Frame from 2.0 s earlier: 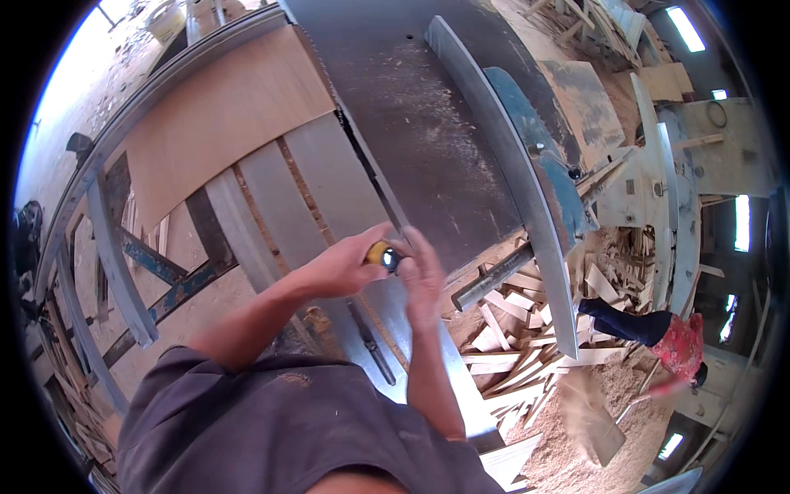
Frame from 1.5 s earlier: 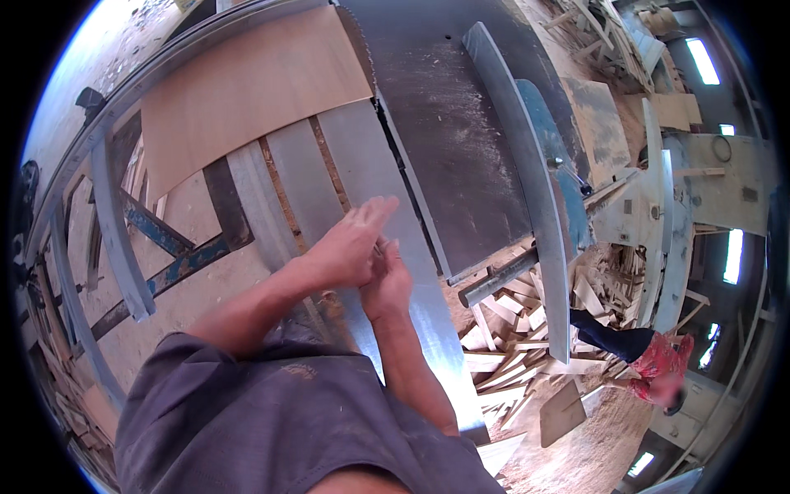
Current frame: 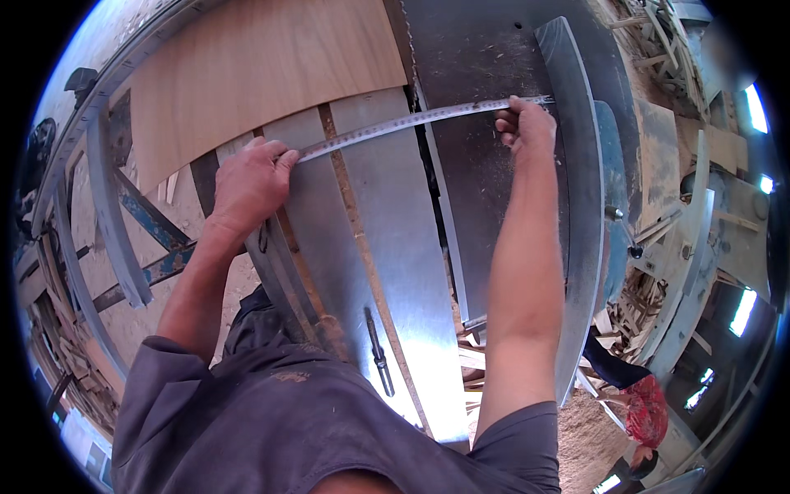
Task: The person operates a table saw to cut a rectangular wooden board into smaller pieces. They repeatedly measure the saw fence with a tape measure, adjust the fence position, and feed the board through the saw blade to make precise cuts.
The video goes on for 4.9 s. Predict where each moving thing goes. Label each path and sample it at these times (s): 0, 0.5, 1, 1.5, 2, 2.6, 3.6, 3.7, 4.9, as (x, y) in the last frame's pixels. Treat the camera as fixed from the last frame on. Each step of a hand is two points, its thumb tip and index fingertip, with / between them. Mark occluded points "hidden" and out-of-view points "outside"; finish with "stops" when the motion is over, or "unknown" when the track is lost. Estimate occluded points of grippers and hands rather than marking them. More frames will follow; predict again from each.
yellow tape measure: (279, 162) (291, 140) (293, 140) (288, 138) (286, 147) (346, 272) (336, 288) stops
dark metal wrench: (378, 352) (378, 352) (378, 352) (378, 352) (378, 352) (378, 331) (520, 308) (519, 307) (577, 293)
metal rip fence with blue base: (585, 198) (585, 198) (585, 198) (585, 198) (585, 198) (585, 198) (555, 248) (556, 248) (521, 253)
left hand: (291, 155)/(282, 160) (299, 134)/(287, 140) (299, 134)/(287, 140) (295, 131)/(285, 138) (295, 141)/(292, 143) (354, 264)/(353, 236) (616, 170)/(621, 156) (617, 172)/(620, 158) (617, 139)/(610, 120)
right hand: (513, 100)/(506, 104) (524, 96)/(519, 98) (527, 97)/(521, 100) (527, 96)/(521, 100) (491, 199)/(482, 207) (382, 359)/(391, 350) (522, 302)/(535, 303) (524, 299)/(537, 301) (568, 302)/(572, 301)

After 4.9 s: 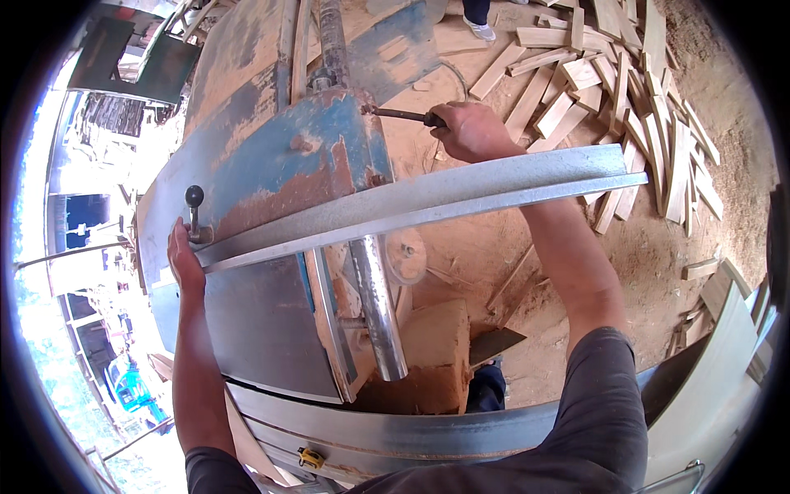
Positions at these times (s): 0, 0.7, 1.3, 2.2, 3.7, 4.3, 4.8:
yellow tape measure: (311, 458) (311, 458) (311, 458) (311, 458) (285, 449) (276, 434) (276, 470)
dark metal wrench: (422, 117) (421, 114) (415, 113) (468, 242) hidden hidden hidden
metal rip fence with blue base: (395, 207) (397, 221) (395, 219) (324, 215) (248, 228) stops
left hand: (178, 227)/(182, 218) (174, 232)/(182, 222) (176, 230)/(185, 224) (196, 225)/(199, 218) (289, 455)/(265, 426) (278, 439)/(276, 414) (290, 457)/(297, 457)
right hand: (439, 133)/(440, 121) (441, 125)/(439, 111) (437, 116)/(438, 113) (474, 249)/(482, 246) (283, 438)/(291, 435) (273, 413)/(278, 413) (220, 288)/(223, 291)

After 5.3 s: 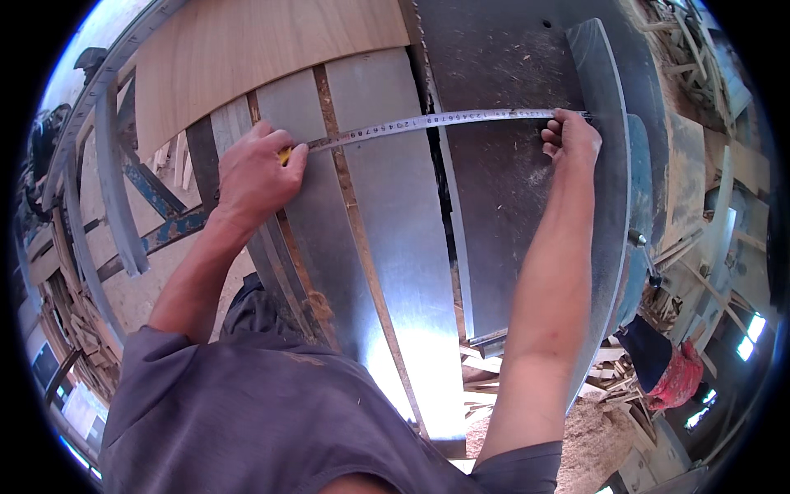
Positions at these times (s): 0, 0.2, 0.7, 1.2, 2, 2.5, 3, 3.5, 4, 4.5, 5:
yellow tape measure: (286, 156) (291, 151) (293, 150) (293, 147) (296, 142) (309, 241) (354, 360) stops
dark metal wrench: hidden hidden hidden hidden hidden hidden hidden (624, 225) (632, 240) (505, 346) (568, 289)
metal rip fence with blue base: (612, 204) (612, 204) (612, 204) (612, 204) (612, 204) (612, 204) (612, 204) (599, 249) (595, 274) (579, 271) (560, 270)
left hand: (300, 148)/(287, 150) (304, 144)/(292, 145) (304, 144)/(292, 146) (303, 142)/(293, 144) (305, 136)/(297, 139) (335, 245)/(332, 230) (480, 256)/(501, 247) (638, 197)/(623, 177) (663, 211)/(647, 192) (664, 207)/(656, 180) (667, 191)/(645, 170)
right hand: (556, 112)/(553, 118) (558, 113)/(555, 118) (559, 113)/(555, 118) (562, 111)/(555, 115) (560, 109)/(552, 114) (619, 270)/(617, 265) (624, 265)/(615, 263) (623, 243)/(619, 242) (631, 255)/(631, 250) (510, 364)/(513, 364) (553, 300)/(555, 300)

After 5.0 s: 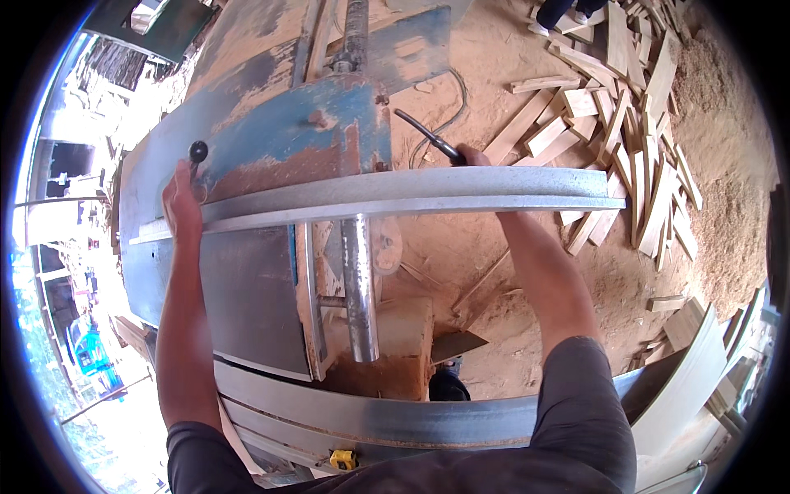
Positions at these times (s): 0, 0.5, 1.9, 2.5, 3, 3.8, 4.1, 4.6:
dark metal wrench: (438, 142) (412, 120) (447, 110) (425, 68) (471, 97) (427, 110) (423, 105) (409, 117)
metal rip fence with blue base: (364, 195) (372, 204) (363, 231) (342, 196) (364, 190) (371, 231) (372, 241) (364, 258)
left hand: (179, 160)/(196, 166) (174, 164)/(193, 172) (171, 179)/(190, 178) (187, 169)/(197, 178) (186, 155)/(204, 168) (167, 171)/(188, 180) stops
right hand: (454, 165)/(456, 162) (431, 132)/(428, 126) (483, 117)/(472, 106) (432, 87)/(431, 79) (454, 129)/(457, 128) (449, 119)/(455, 112) (448, 107)/(450, 103) (423, 118)/(420, 117)

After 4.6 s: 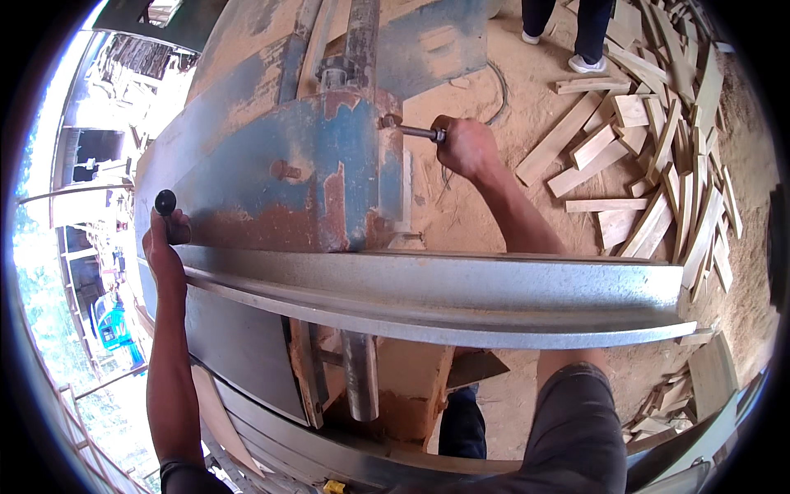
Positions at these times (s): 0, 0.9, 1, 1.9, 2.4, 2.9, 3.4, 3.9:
yellow tape measure: (333, 488) (333, 488) (333, 488) (281, 475) (254, 466) (224, 460) (214, 431) (205, 428)
dark metal wrench: (428, 133) (479, 303) (476, 331) (326, 414) hidden hidden hidden hidden
metal rip fence with blue base: (377, 296) (320, 228) (301, 234) (213, 248) stops
left hand: (152, 213)/(179, 217) (188, 206)/(200, 200) (181, 230)/(186, 216) outside/(367, 486) (271, 459)/(255, 430) (248, 446)/(252, 440) (233, 416)/(239, 414) (230, 412)/(236, 411)
right hand: (446, 135)/(443, 133) (482, 318)/(492, 310) (476, 336)/(487, 327) (307, 398)/(297, 378) (280, 446)/(281, 432) (210, 310)/(211, 306) (201, 296)/(206, 297) (197, 284)/(202, 284)

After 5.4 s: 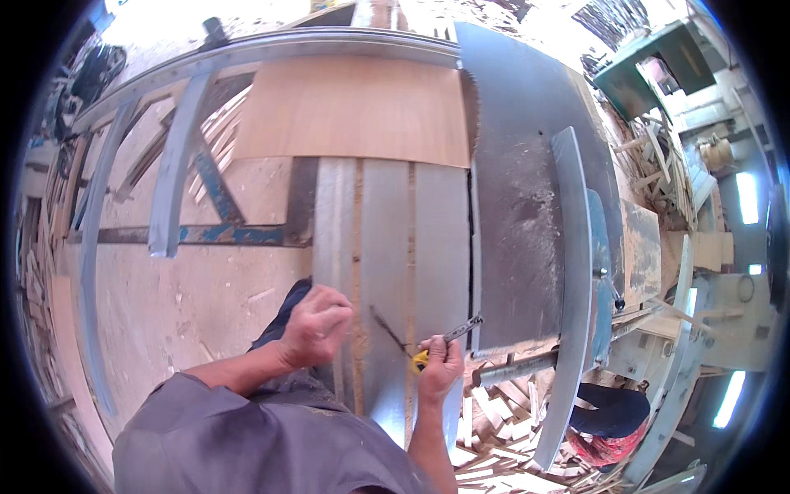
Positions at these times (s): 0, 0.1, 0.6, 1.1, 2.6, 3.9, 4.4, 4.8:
yellow tape measure: (421, 359) (414, 397) (384, 471) stops
rectangular plywood board: (355, 109) (355, 109) (355, 109) (355, 109) (354, 141) (517, 301) (521, 283) (515, 279)
sliding saw table with crosscut fence: (401, 266) (401, 266) (418, 365) (396, 408) (399, 334) stops
left hand: (349, 323)/(349, 317) (302, 337)/(303, 332) (323, 333)/(325, 334) (286, 411)/(286, 411) (297, 312)/(302, 294) (395, 353)/(400, 331) (471, 404)/(478, 361) (476, 405)/(481, 365)
right hand: (439, 339)/(432, 341) (430, 366)/(436, 359) (428, 448)/(447, 440) (420, 478)/(439, 471) (419, 461)/(438, 461) (511, 402)/(509, 391) (523, 376)/(518, 366) (521, 373)/(517, 364)

